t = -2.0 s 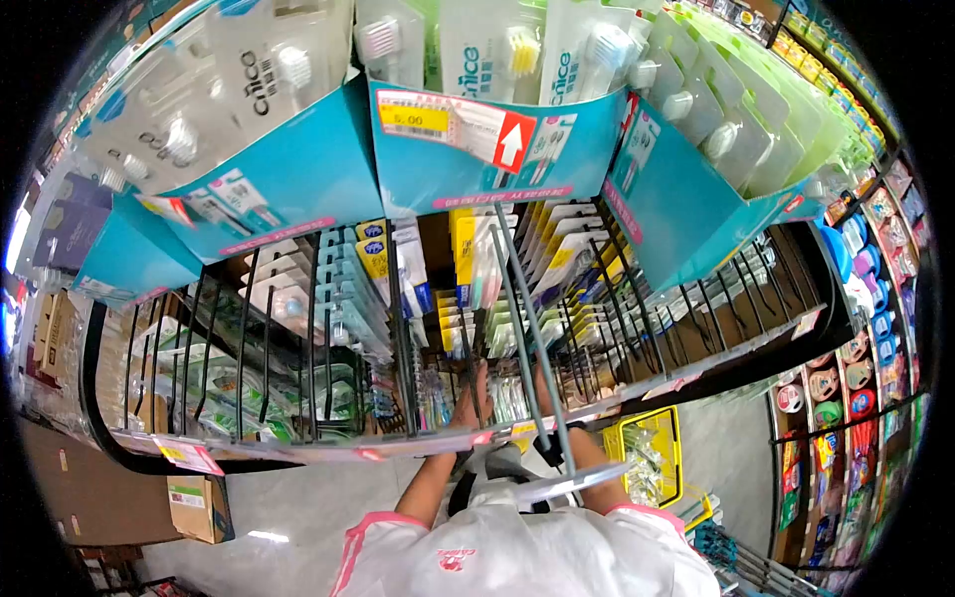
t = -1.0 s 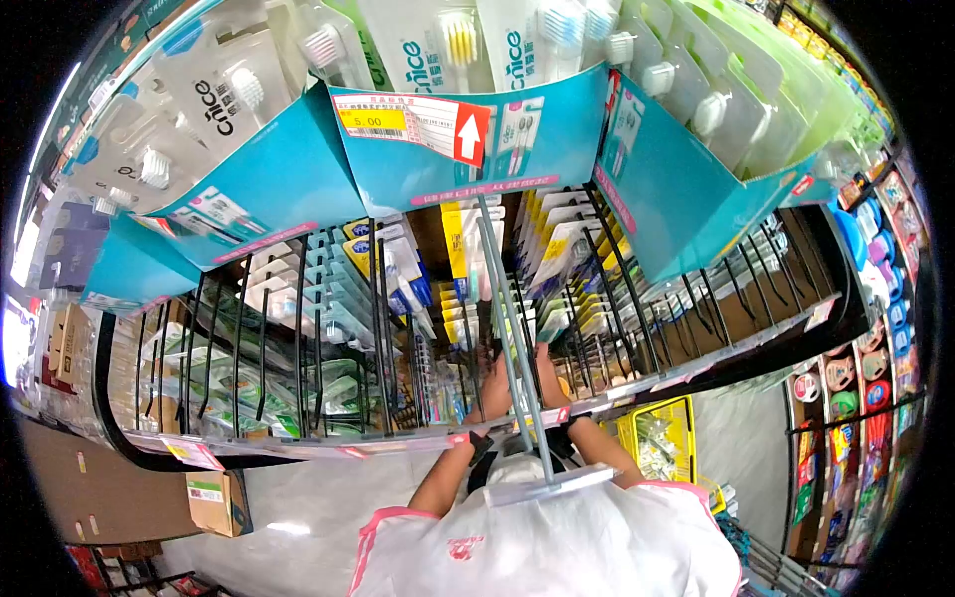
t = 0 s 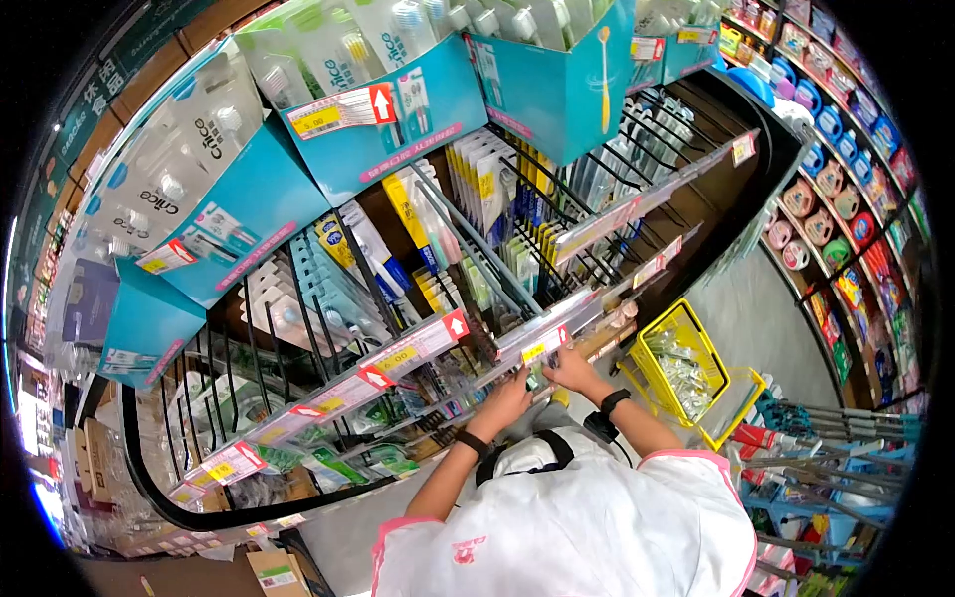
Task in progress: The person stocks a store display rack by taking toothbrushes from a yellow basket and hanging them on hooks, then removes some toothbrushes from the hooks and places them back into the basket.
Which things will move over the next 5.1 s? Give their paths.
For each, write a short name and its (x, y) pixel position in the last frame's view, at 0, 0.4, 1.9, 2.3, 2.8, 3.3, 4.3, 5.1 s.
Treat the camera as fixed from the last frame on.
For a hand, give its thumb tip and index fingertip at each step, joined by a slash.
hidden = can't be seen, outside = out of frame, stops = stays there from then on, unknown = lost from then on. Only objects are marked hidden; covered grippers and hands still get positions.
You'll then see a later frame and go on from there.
green and white toothbrush pack: (534, 375) (541, 375) (698, 388) (735, 392) (752, 348) (752, 325) (700, 339) (694, 343)
left hand: (529, 394)/(523, 366) (537, 396)/(532, 376) (684, 389)/(678, 384) (723, 390)/(719, 384) (739, 344)/(738, 337) (743, 319)/(754, 311) (691, 346)/(700, 344) (687, 346)/(695, 345)
right hand: (545, 369)/(556, 349) (552, 379)/(564, 353) (718, 403)/(711, 393) (750, 410)/(747, 398) (762, 362)/(761, 356) (754, 335)/(756, 332) (697, 342)/(704, 344) (690, 348)/(694, 352)

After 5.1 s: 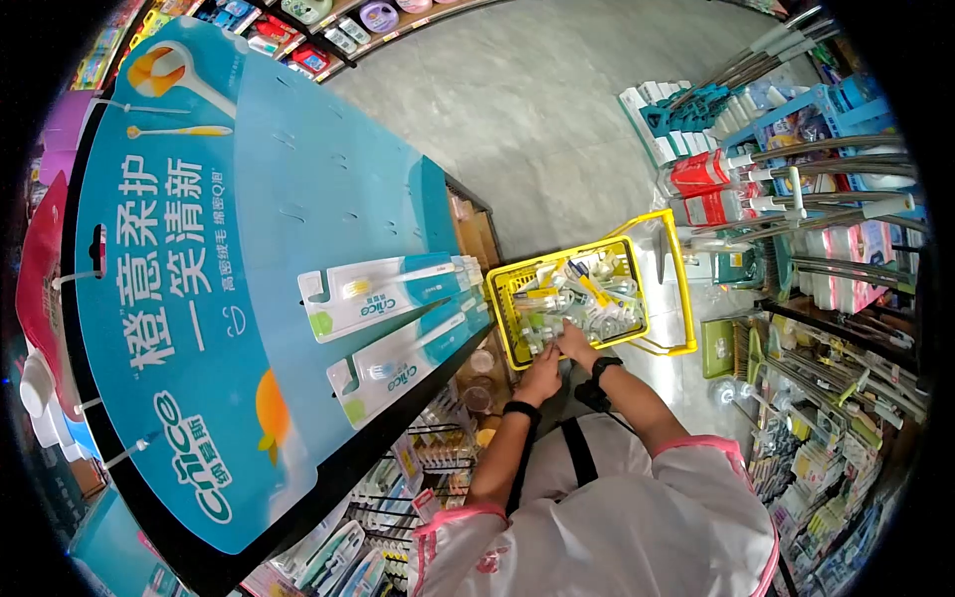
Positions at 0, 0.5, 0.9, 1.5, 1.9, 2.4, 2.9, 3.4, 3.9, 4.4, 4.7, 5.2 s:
left hand: (554, 372)/(557, 345) (525, 388)/(525, 375) (512, 410)/(508, 408) (536, 400)/(531, 394) (551, 467)/(548, 465) (588, 494)/(584, 490) (550, 509)/(537, 497) outside/(399, 594) outside outside outside outside
right hand: (557, 336)/(565, 315) (611, 339)/(613, 333) (652, 374)/(654, 373) (679, 382)/(682, 381) (689, 365)/(682, 358) (694, 360)/(686, 348) (651, 360)/(649, 352) (462, 561)/(452, 549) (391, 592)/(351, 576) outside/(377, 575) outside/(390, 576) outside/(414, 588)

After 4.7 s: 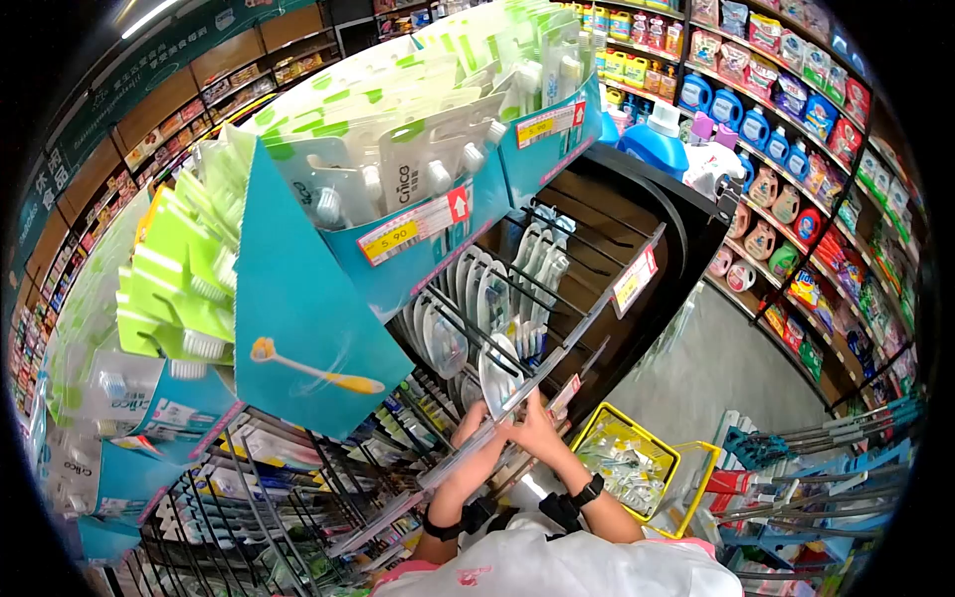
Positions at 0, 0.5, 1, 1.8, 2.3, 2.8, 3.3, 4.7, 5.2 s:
oval blue and white toothbrush pack: (500, 378) (537, 413) (631, 484) (735, 539) (742, 513) (731, 460) (723, 449) (769, 428) (756, 442)
left hand: (508, 424)/(496, 408) (532, 445)/(522, 427) (589, 495)/(584, 488) (718, 534)/(713, 536) (737, 488)/(729, 500) (731, 422)/(729, 435) (721, 419)/(718, 435) (751, 438)/(751, 426) (732, 450)/(736, 439)
right hand: (494, 424)/(516, 382) (531, 438)/(554, 398) (618, 495)/(637, 456) (706, 541)/(730, 513) (706, 525)/(728, 508) (697, 480)/(705, 472) (694, 464)/(698, 462) (750, 441)/(755, 426) (750, 444)/(750, 440)

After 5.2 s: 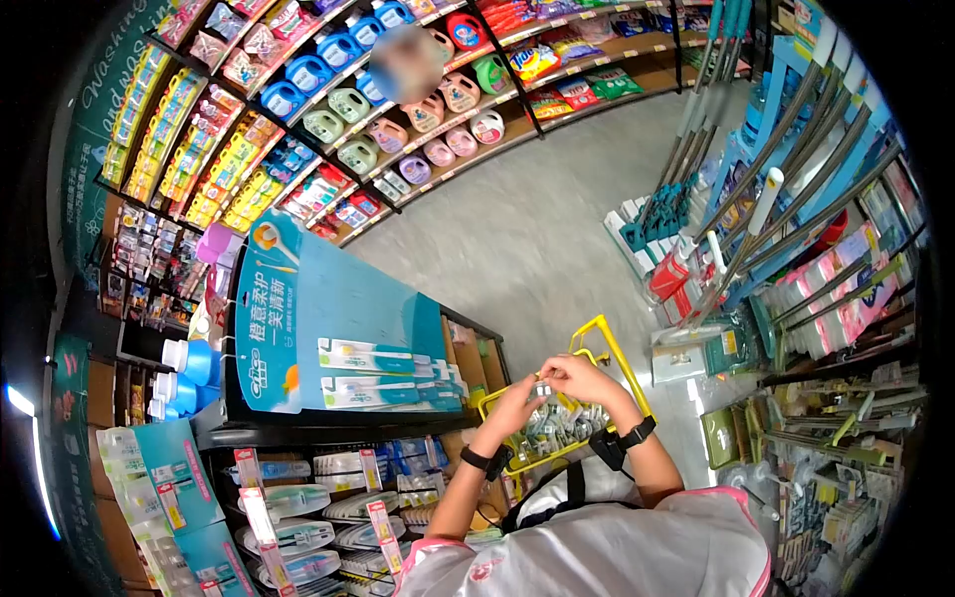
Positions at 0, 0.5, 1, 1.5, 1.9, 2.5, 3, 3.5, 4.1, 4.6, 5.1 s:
oval blue and white toothbrush pack: (543, 388) (570, 401) (571, 434) (556, 429) (541, 430) hidden hidden hidden hidden hidden hidden
left hand: (544, 400)/(539, 381) (566, 412)/(569, 395) (567, 447)/(564, 433) (552, 464)/(551, 441) (523, 495)/(523, 490) (506, 521)/(504, 514) (532, 557)/(533, 560) (540, 554)/(541, 556) (528, 581)/(532, 581) (460, 581)/(454, 578) (426, 569)/(420, 567)
right hand: (548, 383)/(547, 376) (574, 398)/(577, 395) (573, 437)/(580, 433) (560, 426)/(569, 425) (555, 431)/(559, 431) (595, 435)/(598, 434) (645, 424)/(649, 421) (650, 420)/(658, 419) (618, 417)/(622, 411) (485, 518)/(483, 509) unknown

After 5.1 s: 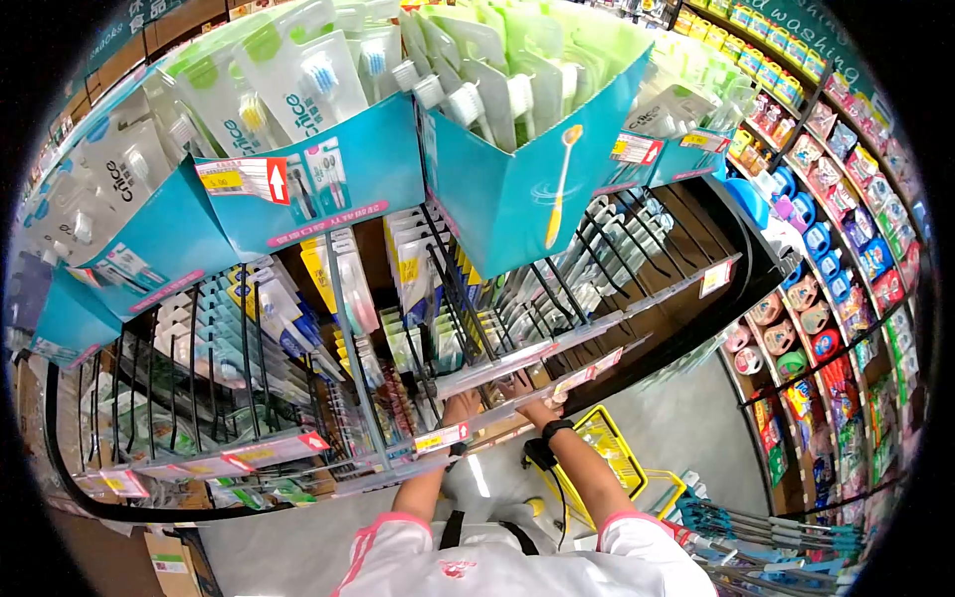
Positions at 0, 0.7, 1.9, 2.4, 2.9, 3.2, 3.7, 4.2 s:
yellow, white and blue toothbrush pack: hidden hidden hidden (515, 403) (521, 415) (512, 431) (504, 443) (539, 479)
left hand: (475, 394)/(465, 383) (482, 392)/(473, 384) (492, 409)/(486, 406) (502, 423)/(503, 411) (508, 439)/(506, 432) (500, 452)/(499, 447) (491, 465)/(491, 459) (515, 486)/(512, 478)

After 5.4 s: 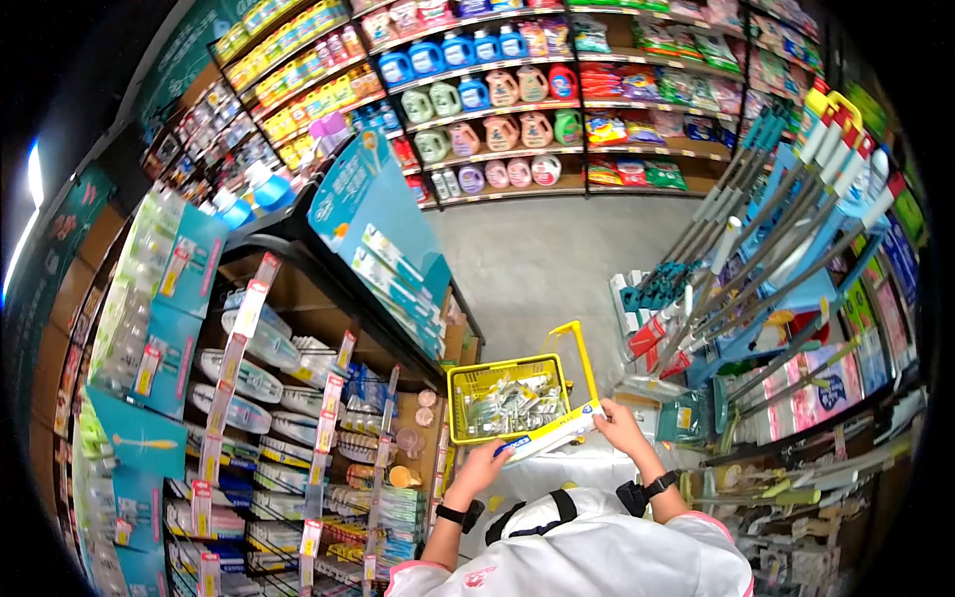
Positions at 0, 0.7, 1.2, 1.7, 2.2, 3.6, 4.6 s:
yellow, white and blue toothbrush pack: (549, 434) (495, 444) (480, 453) (470, 454) stops
left hand: (512, 451)/(505, 450) (456, 452)/(445, 455) (441, 451)/(433, 451) (433, 455)/(427, 456) (429, 458)/(422, 457) (424, 466)/(420, 464) (412, 459)/(410, 458)
right hand: (594, 418)/(594, 413) (543, 431)/(542, 429) (524, 458)/(520, 453) (521, 450)/(515, 445) (520, 449)/(514, 448) (524, 462)/(518, 460) (537, 459)/(530, 455)

